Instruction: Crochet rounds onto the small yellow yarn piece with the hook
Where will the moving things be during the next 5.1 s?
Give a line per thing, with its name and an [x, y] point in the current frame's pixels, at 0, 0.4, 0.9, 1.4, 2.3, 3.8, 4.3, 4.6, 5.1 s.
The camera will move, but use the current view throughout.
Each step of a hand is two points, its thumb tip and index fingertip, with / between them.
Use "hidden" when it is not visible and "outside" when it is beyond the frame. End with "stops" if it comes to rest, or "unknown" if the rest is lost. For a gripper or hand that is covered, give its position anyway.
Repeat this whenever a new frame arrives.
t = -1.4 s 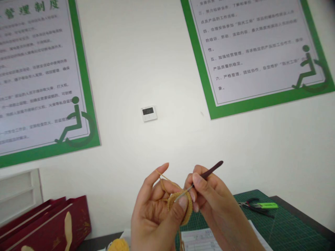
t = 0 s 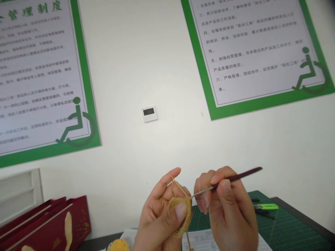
crochet hook with dark red handle: [226, 181] [215, 180] [222, 177] [230, 181] [229, 200] [225, 185] [211, 181] [215, 175] [235, 186]
small yellow crocheted piece: [181, 215] [185, 208] [181, 209] [180, 206] [184, 211] [179, 210] [181, 206] [180, 207] [180, 204]
left hand: [191, 203]/[179, 169] [192, 194]/[176, 171] [190, 195]/[172, 172] [189, 192]/[171, 171] [192, 198]/[173, 170] [188, 199]/[176, 168] [189, 192]/[173, 171] [190, 193]/[174, 173] [187, 190]/[173, 173]
right hand: [225, 179]/[214, 189] [205, 182]/[198, 185] [216, 180]/[207, 181] [215, 184]/[207, 186] [203, 197]/[198, 197] [216, 186]/[207, 190] [199, 181]/[193, 184] [209, 177]/[201, 180] [211, 185]/[203, 188]

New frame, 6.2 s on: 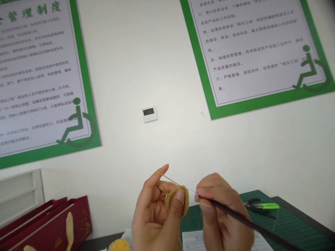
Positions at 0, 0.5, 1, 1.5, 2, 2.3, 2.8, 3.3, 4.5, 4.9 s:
crochet hook with dark red handle: [238, 217] [202, 180] [226, 186] [218, 231] [204, 180] [209, 181] [222, 177] [240, 189] [212, 224] [214, 220]
small yellow crocheted piece: [178, 202] [177, 205] [176, 211] [180, 214] [173, 214] [174, 210] [177, 206] [179, 204] [180, 209] [180, 205]
left hand: [187, 189]/[168, 168] [187, 192]/[172, 169] [184, 199]/[173, 168] [191, 201]/[180, 170] [184, 201]/[175, 177] [185, 195]/[170, 174] [187, 193]/[171, 174] [187, 191]/[173, 174] [190, 197]/[168, 168] [188, 191]/[165, 166]
right hand: [198, 198]/[194, 195] [191, 173]/[194, 188] [213, 188]/[205, 189] [196, 209]/[187, 208] [205, 171]/[197, 187] [197, 182]/[190, 184] [210, 179]/[203, 183] [207, 189]/[201, 189] [194, 206]/[188, 205] [194, 203]/[190, 204]

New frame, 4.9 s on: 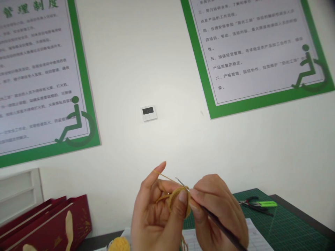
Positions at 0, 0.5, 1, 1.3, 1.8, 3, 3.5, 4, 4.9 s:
crochet hook with dark red handle: [214, 218] [202, 180] [234, 200] [209, 225] [232, 187] [236, 181] [223, 227] [221, 212] [210, 183]
small yellow crocheted piece: [180, 203] [178, 206] [177, 211] [180, 208] [175, 211] [180, 205] [182, 205] [180, 204] [178, 204]
left hand: [188, 189]/[165, 164] [186, 191]/[168, 166] [186, 200]/[175, 167] [188, 196]/[171, 166] [184, 199]/[174, 169] [187, 191]/[171, 171] [191, 194]/[171, 170] unknown
right hand: [194, 201]/[189, 202] [193, 173]/[194, 189] [210, 198]/[202, 196] [193, 197]/[185, 202] [220, 187]/[211, 188] [215, 183]/[207, 186] [205, 200]/[198, 212] [199, 205]/[196, 208] [194, 180]/[198, 191]

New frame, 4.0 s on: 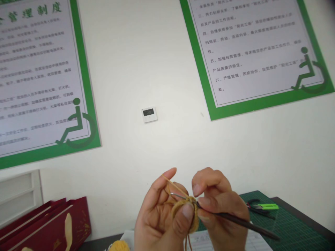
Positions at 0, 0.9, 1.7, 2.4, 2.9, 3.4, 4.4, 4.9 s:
crochet hook with dark red handle: [224, 215] [212, 186] [209, 179] [228, 180] [251, 197] [238, 229] [210, 175] [217, 227]
right hand: [202, 208]/[200, 212] [196, 183]/[200, 194] [210, 175]/[203, 190] [218, 182]/[210, 185] [214, 193]/[207, 193] [202, 210]/[195, 209] [205, 170]/[201, 189] [199, 203]/[196, 208]

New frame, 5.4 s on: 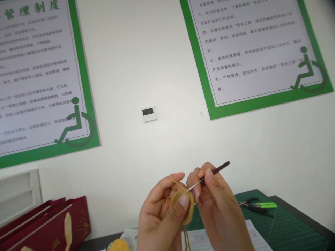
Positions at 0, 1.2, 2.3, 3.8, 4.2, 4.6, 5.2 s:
crochet hook with dark red handle: [208, 176] [237, 203] [228, 200] [225, 177] [245, 196] [224, 227] [210, 219]
left hand: [191, 195]/[180, 177] [191, 192]/[170, 170] [190, 191]/[168, 167] [186, 189]/[163, 166] [185, 189]/[163, 167] [188, 189]/[162, 166] [188, 188]/[159, 164]
right hand: [208, 170]/[203, 189] [197, 193]/[198, 194] [194, 190]/[193, 193] [217, 178]/[210, 181] [212, 190]/[205, 190] [198, 205]/[190, 201] [196, 201]/[193, 203]

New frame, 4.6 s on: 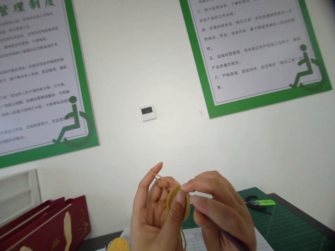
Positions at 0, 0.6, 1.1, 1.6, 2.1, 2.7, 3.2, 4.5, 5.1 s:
crochet hook with dark red handle: [222, 232] [208, 222] [197, 177] [202, 178] [207, 178] [206, 181] [207, 174] [205, 173] [200, 182]
small yellow crocheted piece: [178, 204] [178, 204] [179, 210] [180, 216] [185, 230] [181, 226] [192, 207] [187, 205] [185, 203]
left hand: [186, 190]/[159, 166] [186, 189]/[156, 164] [184, 191]/[164, 162] [188, 201]/[153, 158] [192, 215]/[154, 157] [189, 215]/[163, 157] [186, 200]/[152, 156] [191, 190]/[161, 159] [184, 194]/[160, 161]
right hand: [195, 208]/[187, 204] [193, 203]/[190, 205] [199, 168]/[198, 193] [201, 171]/[194, 183] [208, 169]/[200, 183] [204, 168]/[200, 186] [201, 170]/[193, 179] [195, 172]/[191, 180] [186, 184]/[186, 186]

